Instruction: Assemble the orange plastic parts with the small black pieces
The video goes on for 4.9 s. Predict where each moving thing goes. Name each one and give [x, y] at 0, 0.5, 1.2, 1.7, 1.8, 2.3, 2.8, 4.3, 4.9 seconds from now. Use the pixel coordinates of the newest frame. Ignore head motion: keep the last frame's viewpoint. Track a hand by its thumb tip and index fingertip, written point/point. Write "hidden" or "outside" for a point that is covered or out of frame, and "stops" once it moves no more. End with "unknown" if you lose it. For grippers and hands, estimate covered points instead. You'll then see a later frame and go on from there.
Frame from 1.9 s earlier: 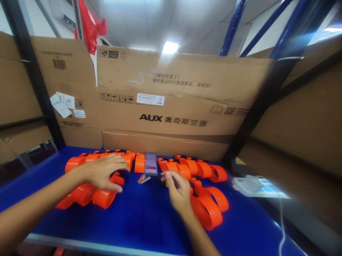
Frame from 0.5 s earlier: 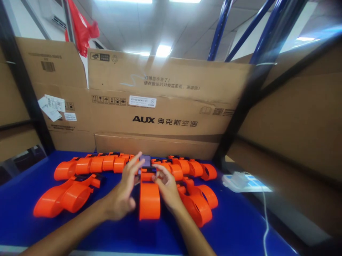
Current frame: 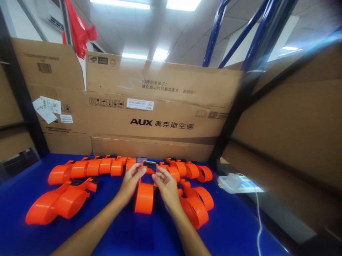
orange plastic tape dispenser: [145, 193] [144, 198] [145, 201] [128, 193] [128, 194] [131, 197] [132, 200] [140, 209] [142, 210]
small black plastic piece: [150, 164] [146, 169] [145, 169] [136, 163] [137, 163] [138, 165] [138, 166] [143, 176] [143, 177]
left hand: [145, 168]/[145, 164] [144, 170]/[144, 167] [144, 171]/[145, 169] [129, 163]/[131, 169] [130, 164]/[131, 168] [133, 165]/[134, 168] [135, 166]/[137, 167] [145, 175]/[145, 176] [146, 175]/[146, 175]
right hand: [152, 174]/[154, 167] [151, 178]/[151, 184] [152, 181]/[151, 182] [156, 187]/[154, 191] [157, 187]/[155, 192] [157, 187]/[156, 191] [155, 194]/[155, 201] [150, 183]/[149, 170] [152, 185]/[150, 168]

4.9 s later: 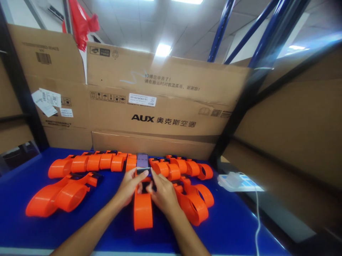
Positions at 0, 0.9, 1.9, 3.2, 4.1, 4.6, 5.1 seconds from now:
orange plastic tape dispenser: [143, 206] [134, 207] [135, 200] [130, 197] [145, 206] [144, 205] [124, 188]
small metal blade: hidden hidden [135, 164] [137, 162] [149, 170] [151, 170] [160, 166]
small black plastic piece: [144, 173] [161, 176] hidden hidden hidden hidden hidden
left hand: [148, 171]/[147, 171] [144, 169]/[146, 174] [139, 164]/[140, 168] [136, 162]/[137, 168] [150, 177]/[150, 173] [149, 177]/[148, 171] [128, 161]/[133, 158]
right hand: [153, 182]/[151, 165] [160, 174]/[154, 173] [153, 175]/[151, 169] [153, 181]/[155, 181] [155, 171]/[155, 172] [157, 170]/[157, 171] [163, 168]/[162, 169]

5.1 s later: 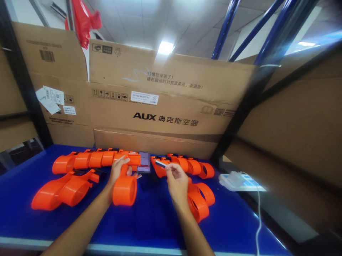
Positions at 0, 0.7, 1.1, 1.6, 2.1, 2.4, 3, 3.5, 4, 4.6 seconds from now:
orange plastic tape dispenser: [126, 185] [126, 184] [139, 182] [127, 190] [104, 211] [105, 213] [105, 213] [105, 213] [105, 213] [103, 208]
orange plastic tape dispenser: [77, 188] [77, 188] [77, 188] [77, 188] [77, 188] [77, 188] [84, 185] [150, 205] [141, 192] [151, 188]
small metal blade: [161, 164] [140, 183] stops
small black plastic piece: hidden hidden hidden hidden hidden hidden [102, 164] [153, 171] [151, 167] [160, 165]
left hand: [130, 158]/[134, 156] [128, 157]/[132, 152] [133, 158]/[133, 149] [124, 207]/[131, 177] [93, 231]/[111, 196] [78, 203]/[93, 176] [81, 196]/[102, 175] [147, 233]/[168, 202] [147, 169]/[151, 161] [105, 217]/[114, 199]
right hand: [165, 166]/[164, 168] [147, 177]/[144, 174] [140, 194]/[143, 167] [158, 181]/[143, 171] [162, 175]/[143, 177] [165, 175]/[145, 179] [165, 175]/[148, 178] [159, 170]/[149, 168] [155, 168]/[151, 163] [165, 163]/[159, 160]

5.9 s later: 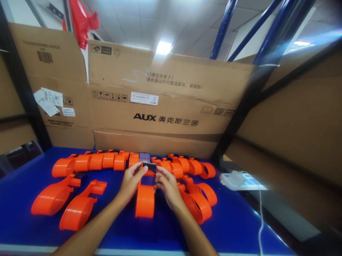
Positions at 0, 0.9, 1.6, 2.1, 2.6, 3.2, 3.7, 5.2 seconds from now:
orange plastic tape dispenser: [145, 196] [147, 198] [143, 196] [124, 186] [130, 193] [145, 202] [147, 205] [144, 205]
small black plastic piece: [150, 166] [148, 167] [145, 163] [130, 155] [137, 159] [147, 167] [147, 171] [145, 172]
left hand: [147, 166]/[148, 164] [147, 169]/[147, 170] [142, 165]/[142, 167] [123, 155]/[126, 163] [132, 160]/[130, 168] [146, 169]/[146, 169] [147, 169]/[149, 172] [148, 171]/[147, 174]
right hand: [157, 173]/[155, 166] [153, 177]/[153, 181] [150, 178]/[152, 179] [137, 189]/[139, 185] [143, 186]/[141, 197] [153, 176]/[155, 164] [153, 178]/[153, 164] [153, 183]/[150, 168]

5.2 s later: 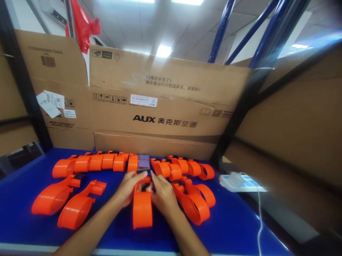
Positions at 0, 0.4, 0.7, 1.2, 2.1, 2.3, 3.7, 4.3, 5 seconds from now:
orange plastic tape dispenser: [142, 205] [143, 206] [143, 209] [137, 204] [139, 207] [140, 208] [145, 208] [137, 202] [128, 188]
small metal blade: hidden hidden hidden [141, 168] [144, 170] [143, 170] [149, 171] [151, 169] hidden
small black plastic piece: [144, 173] [144, 173] [147, 175] [161, 180] hidden hidden hidden hidden hidden
left hand: [147, 172]/[146, 175] [146, 171]/[146, 175] [146, 172]/[148, 176] [142, 168]/[141, 174] [146, 172]/[146, 171] [146, 172]/[146, 172] [150, 177]/[147, 170] [145, 173]/[143, 165] [131, 161]/[130, 162]
right hand: [152, 184]/[149, 169] [151, 181]/[149, 169] [152, 181]/[149, 174] [156, 175]/[157, 182] [151, 179]/[150, 168] [151, 179]/[148, 170] [154, 172]/[153, 173] [157, 170]/[156, 171] [153, 180]/[150, 177]

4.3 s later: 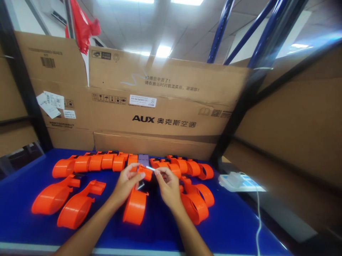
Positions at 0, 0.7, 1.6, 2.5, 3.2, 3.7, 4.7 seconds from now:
orange plastic tape dispenser: [136, 201] [127, 187] [147, 183] [104, 199] [97, 196] stops
orange plastic tape dispenser: [53, 197] [53, 197] [53, 197] [53, 197] [53, 197] [84, 195] [149, 190]
small metal blade: [150, 169] hidden hidden [145, 182] [145, 182] [145, 182] hidden
left hand: [144, 173]/[142, 165] [130, 161]/[129, 162] [151, 200]/[150, 169] [97, 211]/[117, 190] [65, 178]/[61, 174] unknown
right hand: [156, 170]/[155, 171] [152, 180]/[149, 177] [151, 184]/[151, 166] [156, 180]/[148, 171] [158, 181]/[148, 174] [157, 181]/[147, 177] [161, 167]/[160, 161]

